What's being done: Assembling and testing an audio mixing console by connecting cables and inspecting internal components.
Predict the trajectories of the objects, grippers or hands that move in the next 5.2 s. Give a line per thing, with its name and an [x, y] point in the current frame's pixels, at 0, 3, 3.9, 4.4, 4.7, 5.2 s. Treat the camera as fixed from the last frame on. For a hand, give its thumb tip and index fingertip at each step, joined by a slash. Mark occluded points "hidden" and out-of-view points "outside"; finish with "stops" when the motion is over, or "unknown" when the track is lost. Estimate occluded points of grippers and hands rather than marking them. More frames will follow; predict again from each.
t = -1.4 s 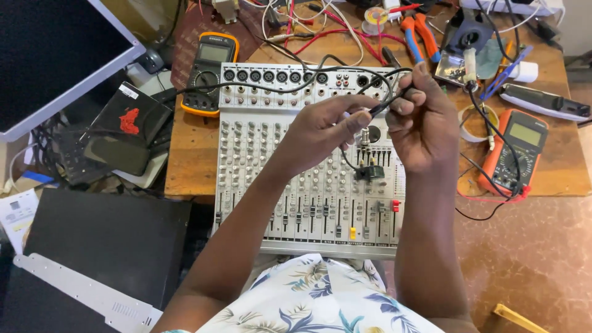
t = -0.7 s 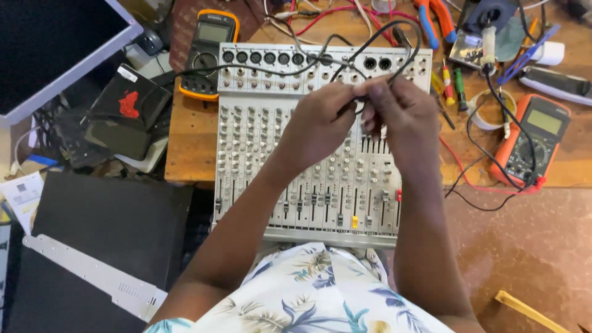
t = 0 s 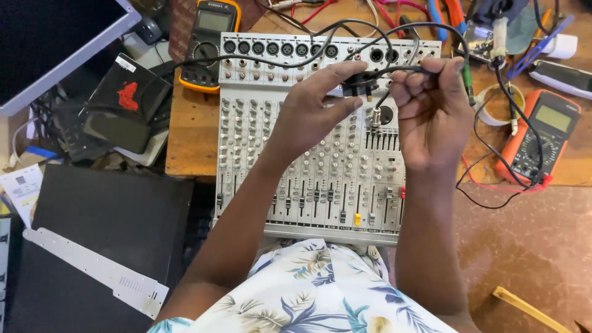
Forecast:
black power cable with plug and metal connector: [370, 44] [346, 15] [347, 14] [347, 8] [347, 22] [346, 21]
left hand: [360, 103]/[364, 65] [342, 13]/[349, 7] [343, 14]/[345, 16] stops
right hand: [455, 65]/[427, 67] outside outside unknown

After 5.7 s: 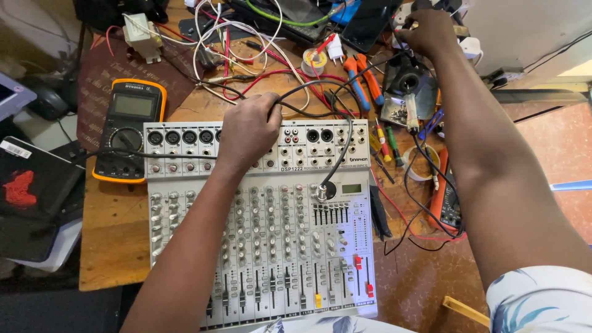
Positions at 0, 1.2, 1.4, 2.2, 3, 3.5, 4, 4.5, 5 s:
black power cable with plug and metal connector: [281, 97] [282, 99] [286, 99] [283, 97] [277, 92] [271, 103] [259, 87] [262, 91] [268, 92]
left hand: [280, 106]/[280, 103] [280, 108]/[279, 120] [283, 110]/[282, 121] [280, 106]/[279, 114] [270, 104]/[278, 96] [272, 106]/[270, 84] [279, 114]/[277, 133] stops
right hand: [397, 32]/[408, 23] [434, 23]/[431, 21] [436, 45]/[431, 45] [418, 24]/[421, 22] [395, 121]/[386, 112] [349, 159]/[351, 160] [337, 114]/[352, 122] [340, 107]/[346, 114] [353, 115]/[352, 114]

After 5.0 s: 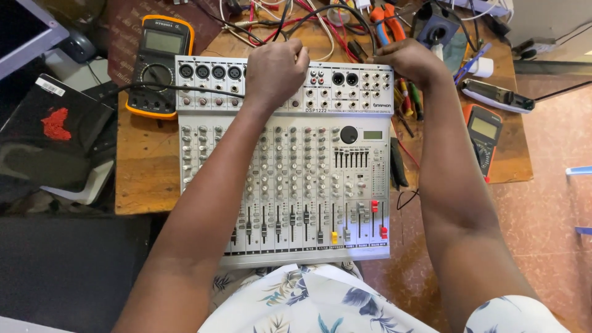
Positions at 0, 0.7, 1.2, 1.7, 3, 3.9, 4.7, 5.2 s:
left hand: [305, 50]/[297, 71] [304, 47]/[296, 67] [304, 47]/[298, 69] [303, 47]/[299, 69] [304, 49]/[295, 71] [303, 49]/[295, 71] [164, 165]/[167, 150] [191, 210]/[185, 209]
right hand: [373, 61]/[372, 61] [369, 56]/[382, 71] [365, 55]/[378, 66] [367, 57]/[383, 64] [367, 61]/[373, 66] [368, 61]/[375, 63] [409, 48]/[402, 56] [397, 54]/[385, 63]

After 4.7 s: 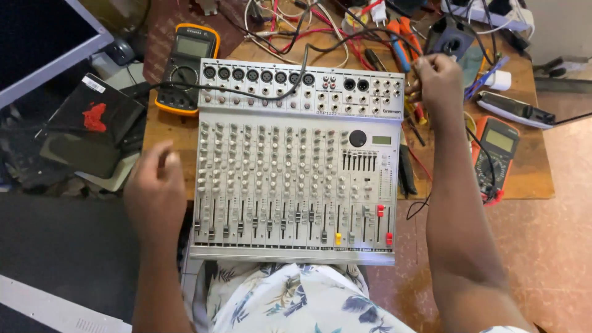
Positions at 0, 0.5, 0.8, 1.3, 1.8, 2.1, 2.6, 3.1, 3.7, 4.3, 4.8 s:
silver audio mixing console: [298, 163] [303, 159] [301, 157] [300, 165] [299, 153] [299, 110] [299, 94] [299, 104] [292, 126] [288, 135] [280, 142]
black power cable with plug and metal connector: [307, 48] [301, 47] [302, 46] [303, 49] [288, 42] [227, 2] outside outside [265, 2] hidden hidden
black multimeter with yellow-orange case: [186, 69] [186, 69] [186, 69] [197, 47] [206, 40] stops
left hand: [180, 153]/[184, 141] [201, 198]/[197, 200] [195, 187]/[199, 188] [200, 148]/[198, 161] [186, 150]/[184, 153] [178, 110]/[170, 114] [180, 105]/[197, 99] [201, 73]/[177, 39] [178, 104]/[176, 106] [180, 113]/[178, 120] [171, 129]/[166, 123]
right hand: [419, 58]/[412, 65] [407, 63]/[395, 72] [401, 68]/[393, 75] [403, 71]/[398, 74] [422, 61]/[408, 69] [475, 14]/[453, 24] [458, 13]/[445, 27] [469, 14]/[459, 31] [450, 17]/[443, 31] unknown

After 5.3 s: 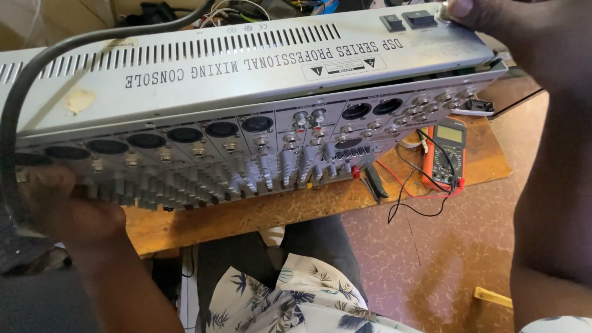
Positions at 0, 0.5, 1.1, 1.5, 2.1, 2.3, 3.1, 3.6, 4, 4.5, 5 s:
silver audio mixing console: [240, 134] [248, 141] [251, 140] [252, 140] [243, 128] [247, 135] [264, 198] [269, 202] [266, 205] [267, 221] [265, 217]
black power cable with plug and metal connector: [111, 34] [121, 43] [116, 38] [123, 42] [194, 114] stops
black multimeter with yellow-orange case: [12, 233] [12, 233] [12, 233] [12, 233] [12, 233] [12, 233] [12, 233] [48, 255] [48, 248] [35, 265] [44, 216]
left hand: [88, 173]/[48, 174] [90, 180]/[94, 199] [107, 189]/[96, 195] [119, 184]/[90, 182] [97, 160]/[88, 170] [96, 171]/[79, 166] [119, 168]/[138, 160] [135, 177]/[118, 170] [135, 183]/[131, 184] [148, 267]/[138, 247] [148, 249]/[143, 239]
right hand: outside/[525, 22] outside/[487, 11] outside [468, 15]/[459, 1] [559, 9]/[501, 49] [413, 135]/[379, 114] [369, 177]/[369, 167] [377, 172]/[387, 175] [378, 166]/[394, 186] [381, 192]/[382, 179] [390, 186]/[388, 178]

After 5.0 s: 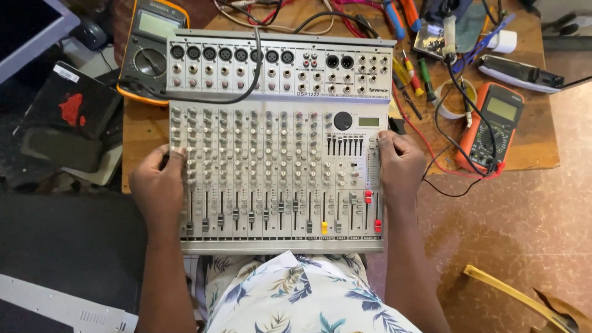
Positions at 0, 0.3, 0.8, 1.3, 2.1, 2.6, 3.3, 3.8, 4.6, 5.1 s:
black multimeter with yellow-orange case: [152, 52] [145, 48] [138, 56] stops
left hand: [180, 151]/[177, 146] [179, 152]/[177, 148] [179, 153]/[173, 147] [179, 154]/[171, 147] [181, 150]/[169, 147] [152, 75]/[152, 65] [199, 29]/[197, 50] [199, 33]/[196, 51] [199, 32]/[199, 42] [196, 31]/[195, 54]
right hand: [381, 132]/[380, 129] [379, 133]/[378, 129] [380, 130]/[378, 130] [379, 134]/[376, 133] [372, 31]/[378, 63] [330, 30]/[354, 63] [353, 22]/[349, 47] [355, 27]/[350, 54] [362, 47]/[355, 43] [348, 24]/[356, 52]

